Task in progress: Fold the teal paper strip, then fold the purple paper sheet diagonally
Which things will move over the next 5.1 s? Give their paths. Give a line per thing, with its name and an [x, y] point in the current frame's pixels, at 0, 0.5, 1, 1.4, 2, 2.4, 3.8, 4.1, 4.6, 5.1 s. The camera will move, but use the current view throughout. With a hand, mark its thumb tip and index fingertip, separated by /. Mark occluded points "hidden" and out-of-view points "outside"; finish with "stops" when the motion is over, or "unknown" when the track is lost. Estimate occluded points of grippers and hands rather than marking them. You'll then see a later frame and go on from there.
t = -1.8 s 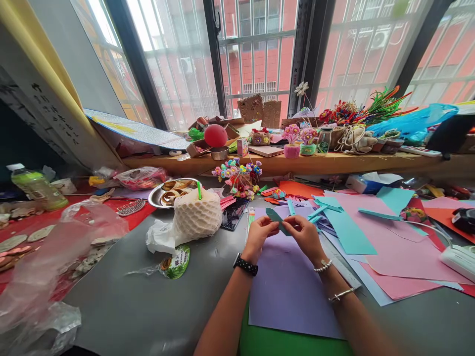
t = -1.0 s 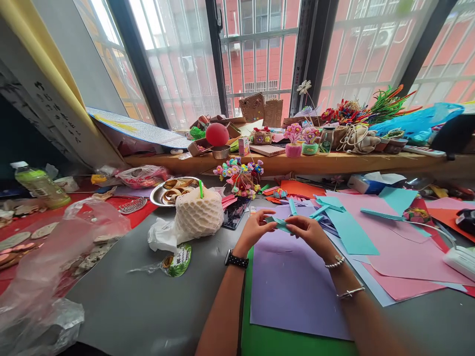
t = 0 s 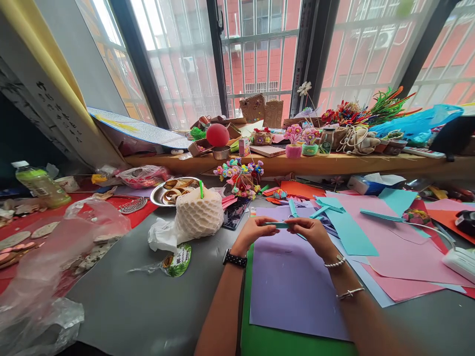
folded teal paper strip: [280, 225] [281, 225] [282, 224] [280, 222] [279, 222] [278, 221] [281, 225] [282, 227] [269, 214] [271, 215]
bunch of folded teal paper strips: [321, 211] [321, 211] [321, 211] [321, 211] [321, 211] [321, 211] [321, 211] [321, 211] [303, 224] [309, 218]
left hand: [279, 227]/[279, 223] [280, 227]/[278, 222] [281, 224]/[278, 222] [277, 218]/[274, 219] [276, 219]/[275, 220] [281, 224]/[279, 221] [281, 225]/[277, 228] [283, 229]/[280, 229] [269, 215]/[268, 218] [270, 216]/[270, 217]
right hand: [291, 227]/[285, 222] [285, 226]/[281, 223] [285, 224]/[285, 222] [287, 223]/[285, 221] [287, 225]/[283, 222] [288, 221]/[286, 228] [286, 224]/[285, 227] [282, 225]/[284, 231] [313, 208]/[310, 211] [295, 226]/[288, 220]

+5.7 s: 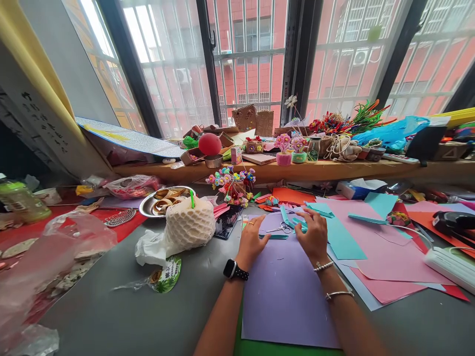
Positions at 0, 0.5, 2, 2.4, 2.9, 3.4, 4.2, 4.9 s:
folded teal paper strip: [275, 236] [271, 213] stops
bunch of folded teal paper strips: [297, 221] [306, 224] [309, 224] [309, 224] [309, 224] [309, 224] [319, 225] [320, 228]
left hand: [269, 235]/[268, 216] [275, 244]/[277, 233] [268, 195]/[270, 195] [282, 203]/[279, 196] [282, 199]/[284, 195] [275, 201]/[274, 199] [281, 253]/[270, 227] [260, 259]/[256, 241]
right hand: [300, 223]/[296, 214] [291, 230]/[286, 228] [276, 239]/[273, 236] [276, 239]/[272, 236] [276, 240]/[272, 236] [277, 240]/[274, 232] [282, 236]/[295, 225] [278, 251]/[276, 242]

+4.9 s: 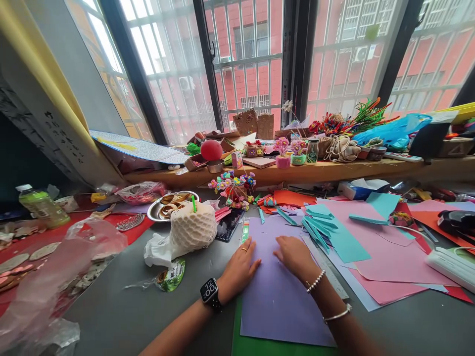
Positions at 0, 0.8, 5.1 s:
purple paper sheet: [282, 283] [291, 275] [285, 263]
left hand: [260, 261]/[256, 244] [246, 240]/[246, 233] [255, 249]/[259, 232]
right hand: [277, 253]/[276, 244] [282, 307]/[273, 305] unknown

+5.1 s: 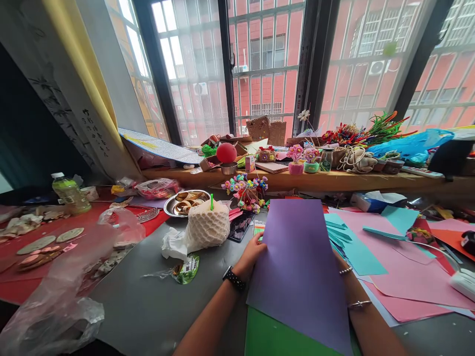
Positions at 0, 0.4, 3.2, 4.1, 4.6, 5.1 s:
purple paper sheet: [298, 267] [293, 270] [289, 224] [285, 258] [284, 269] [289, 273]
left hand: [268, 250]/[271, 234] [269, 239]/[267, 227] [281, 243]/[283, 236] [247, 217]/[255, 222] [262, 232]/[254, 220] [263, 236]/[256, 223]

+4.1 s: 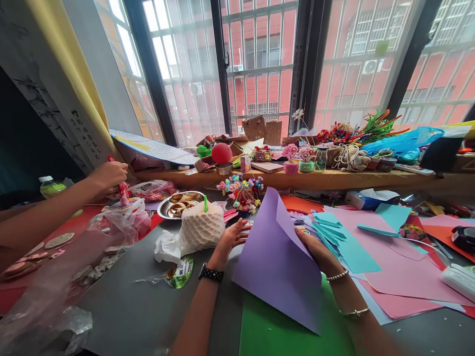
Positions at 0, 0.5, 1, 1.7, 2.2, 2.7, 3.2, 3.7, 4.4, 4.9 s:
purple paper sheet: [279, 259] [278, 270] [283, 274] [283, 275] [284, 273] [275, 281] [276, 294] [277, 297] stops
left hand: [241, 219]/[249, 223] [257, 233]/[249, 221] [258, 237]/[251, 224] [258, 237]/[251, 225] [258, 238]/[251, 225] [259, 243]/[254, 230] [267, 256]/[263, 239] [269, 265]/[269, 246] stops
right hand: [295, 228]/[286, 234] [284, 240]/[280, 239] [284, 241]/[277, 239] [284, 241]/[277, 237] [284, 241]/[277, 239] [286, 241]/[280, 249] [283, 240]/[284, 249] [285, 235]/[285, 242] stops

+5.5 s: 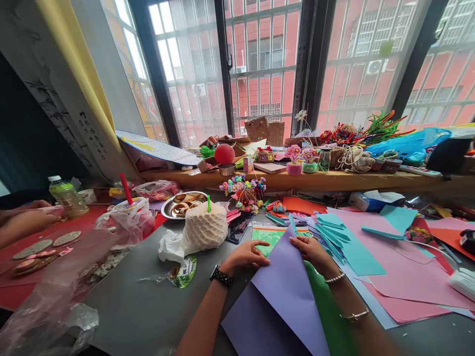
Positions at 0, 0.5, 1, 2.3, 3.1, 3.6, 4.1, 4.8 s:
purple paper sheet: [278, 300] [280, 300] [279, 295] [287, 281] [288, 281] [288, 281] [285, 286] [289, 289]
left hand: [271, 265]/[271, 247] [272, 265]/[269, 264] [270, 257]/[267, 257] [265, 245]/[264, 245] [264, 245]/[264, 246] [265, 245]/[264, 246] [267, 250]/[265, 250] [269, 258]/[265, 258]
right hand: [289, 239]/[288, 244] [289, 238]/[287, 241] [292, 233]/[292, 244] [288, 243]/[286, 245] [288, 242]/[286, 245] [288, 241]/[286, 244] [290, 242]/[289, 248] [290, 244]/[297, 253]

